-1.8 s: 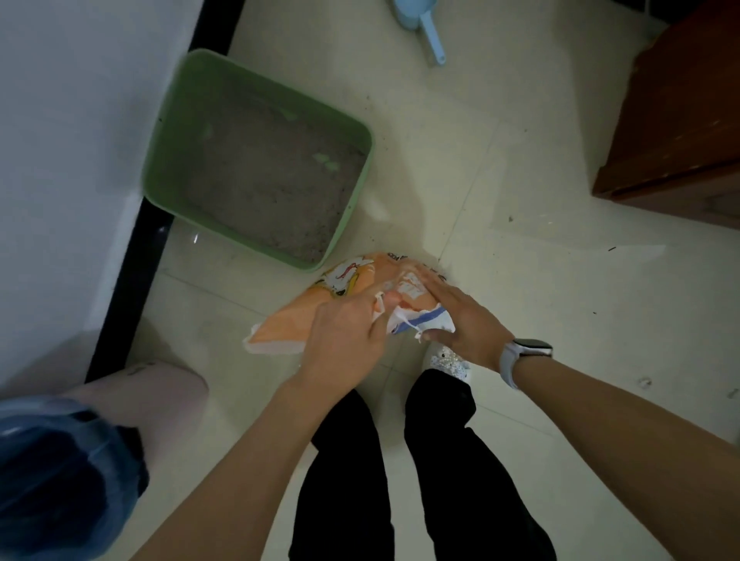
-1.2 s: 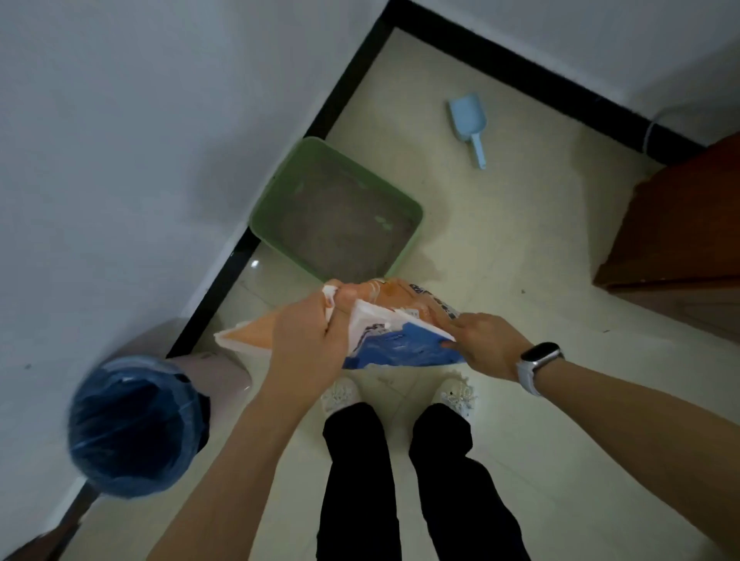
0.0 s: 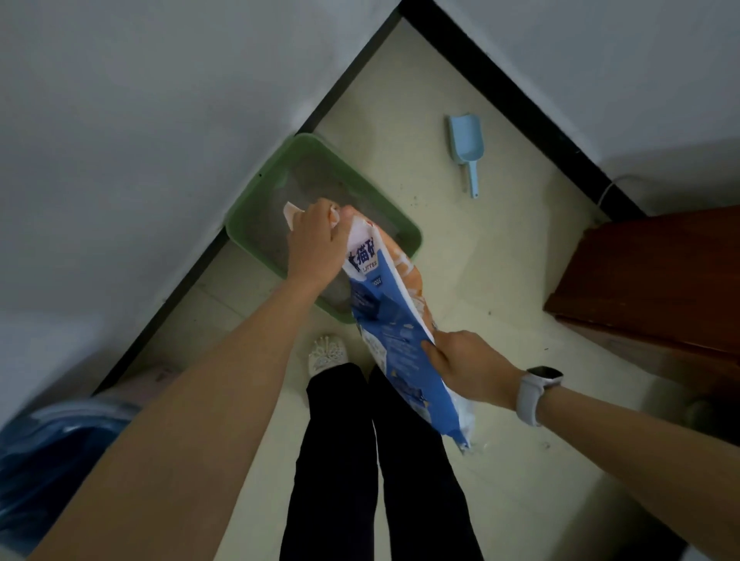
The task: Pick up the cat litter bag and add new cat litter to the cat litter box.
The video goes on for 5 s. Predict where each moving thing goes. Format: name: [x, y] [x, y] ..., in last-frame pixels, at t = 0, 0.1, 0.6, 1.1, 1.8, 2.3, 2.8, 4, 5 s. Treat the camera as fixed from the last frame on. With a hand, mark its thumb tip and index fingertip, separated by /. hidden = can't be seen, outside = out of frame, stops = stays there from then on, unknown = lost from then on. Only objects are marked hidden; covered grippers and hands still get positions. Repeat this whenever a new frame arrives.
orange and blue cat litter bag: [391, 312] [390, 313] [405, 298] [429, 301] [401, 300] [418, 295] [426, 276] [431, 267] [445, 270]
left hand: [347, 204]/[336, 215] [380, 221]/[355, 213] [411, 321]/[412, 280] [440, 319]/[438, 328] [380, 262]/[373, 257] [370, 251]/[370, 241] [367, 239]/[376, 218] [363, 260]/[375, 240] [392, 292]/[389, 250]
right hand: [421, 338]/[429, 334] [418, 333]/[426, 338] [431, 325]/[452, 339] [468, 351]/[471, 351] [459, 336]/[453, 331] [465, 325]/[472, 332] [472, 299]/[482, 305] [484, 276]/[488, 278] [501, 273]/[497, 270]

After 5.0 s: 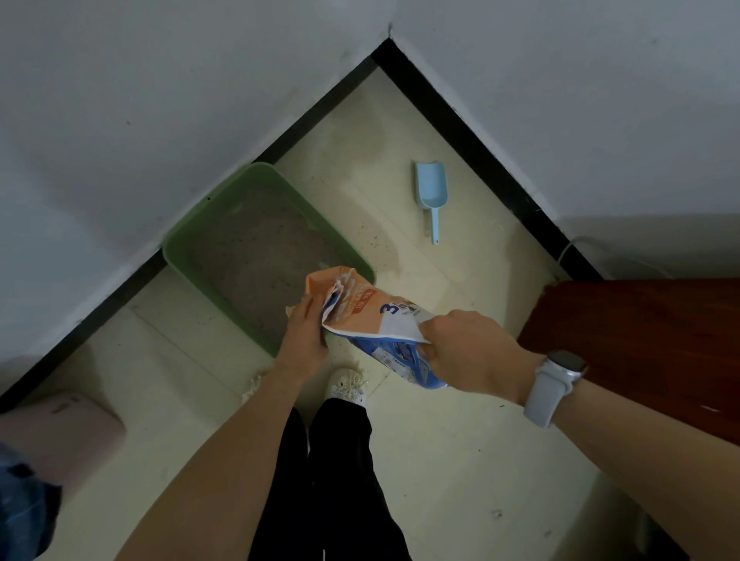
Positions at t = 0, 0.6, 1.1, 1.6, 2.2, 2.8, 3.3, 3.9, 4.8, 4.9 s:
orange and blue cat litter bag: [372, 320] [370, 308] [370, 310] [367, 313] [364, 319] [370, 334] [374, 345] [375, 343] [371, 338] [371, 337]
left hand: [321, 337]/[324, 291] [322, 300]/[329, 260] [312, 297]/[318, 275] [318, 295]/[318, 280] [317, 303]/[315, 284] [312, 307]/[314, 298] [309, 317]/[313, 306] [327, 342]/[345, 326] [338, 343]/[345, 326] [335, 336]/[341, 326]
right hand: [418, 333]/[419, 328] [417, 327]/[423, 326] [409, 321]/[419, 327] [406, 329]/[417, 331] [399, 336]/[408, 335] [412, 350]/[418, 349] [448, 374]/[445, 371] [452, 394]/[445, 386] [412, 351]/[408, 336] [415, 353]/[414, 343]

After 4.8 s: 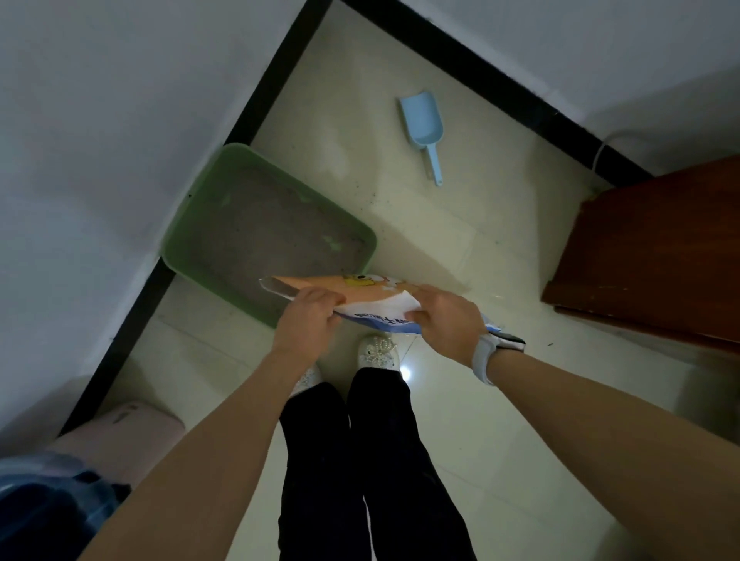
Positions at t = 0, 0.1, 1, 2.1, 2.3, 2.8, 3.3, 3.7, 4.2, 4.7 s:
orange and blue cat litter bag: [368, 302] [368, 300] [396, 307] outside outside outside outside outside outside outside
left hand: [335, 314]/[340, 294] [330, 307]/[336, 295] [403, 324]/[404, 330] outside outside outside outside outside outside outside
right hand: [412, 308]/[407, 291] [416, 309]/[416, 298] [427, 365]/[433, 325] outside outside outside outside outside outside outside

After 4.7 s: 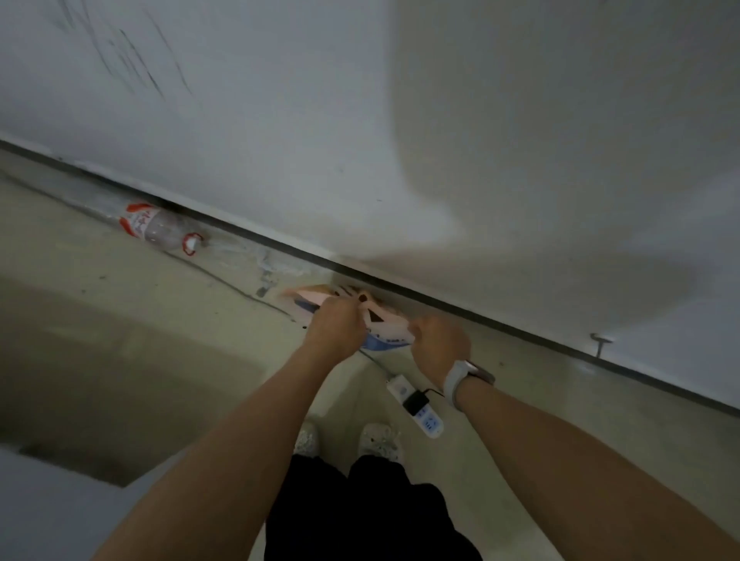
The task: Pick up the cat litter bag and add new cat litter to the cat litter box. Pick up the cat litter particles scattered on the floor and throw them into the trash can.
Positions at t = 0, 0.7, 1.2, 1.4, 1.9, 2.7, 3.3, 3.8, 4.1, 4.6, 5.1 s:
orange and blue cat litter bag: [364, 319] [380, 287] [498, 510] [498, 510] hidden hidden hidden hidden hidden hidden hidden
left hand: [355, 311]/[355, 315] [350, 301]/[350, 255] unknown
right hand: [418, 323]/[413, 330] [442, 279]/[449, 257] unknown

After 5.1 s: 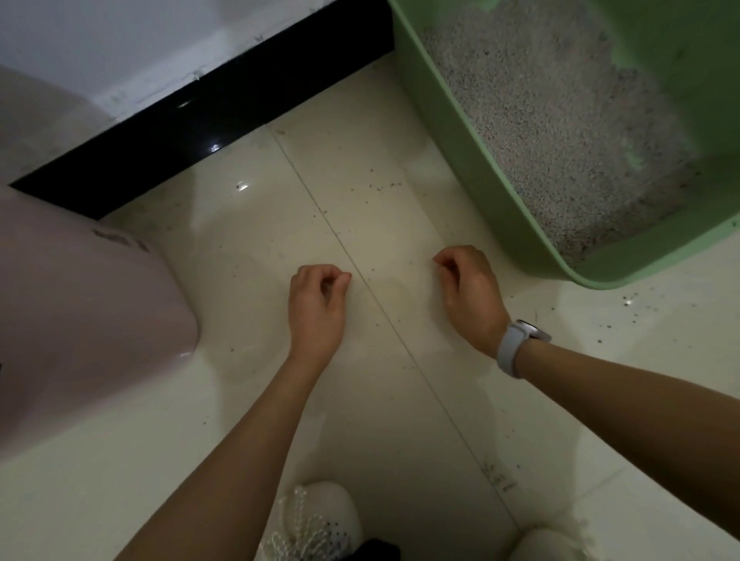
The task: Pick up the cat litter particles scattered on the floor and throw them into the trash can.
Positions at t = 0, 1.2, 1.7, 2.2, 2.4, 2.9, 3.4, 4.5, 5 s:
left hand: [343, 273]/[343, 276] [376, 267]/[372, 262] [335, 246]/[337, 253] [354, 264]/[357, 269] [372, 268]/[370, 261] [369, 268]/[366, 269] [333, 288]/[338, 288] [367, 304]/[365, 307] [268, 332]/[272, 337]
right hand: [442, 269]/[436, 266] [425, 240]/[421, 239] [404, 255]/[405, 250] [414, 246]/[405, 255] [424, 251]/[416, 242] [429, 314]/[431, 309] [428, 302]/[422, 311] [401, 294]/[398, 302] [355, 293]/[363, 312]

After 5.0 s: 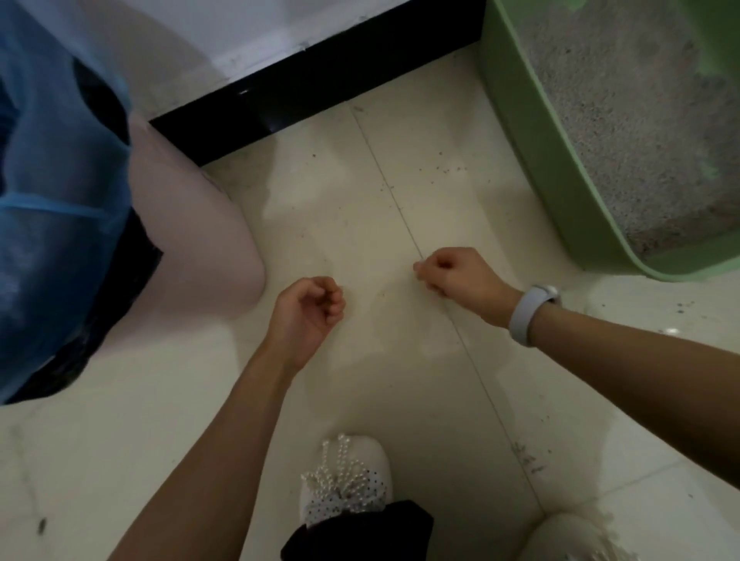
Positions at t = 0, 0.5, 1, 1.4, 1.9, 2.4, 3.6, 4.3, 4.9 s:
left hand: [335, 285]/[339, 290] [285, 322]/[293, 323] [292, 298]/[287, 296] [288, 302]/[296, 310] [210, 397]/[210, 384] [239, 373]/[238, 371] [206, 366]/[210, 378] [164, 491]/[137, 536] [168, 463]/[159, 461]
right hand: [414, 263]/[420, 281] [383, 288]/[384, 286] [398, 294]/[394, 296] [363, 280]/[360, 283] [324, 297]/[304, 307] [308, 320]/[311, 313] [305, 332]/[303, 351] [272, 350]/[277, 366] [265, 356]/[266, 349]

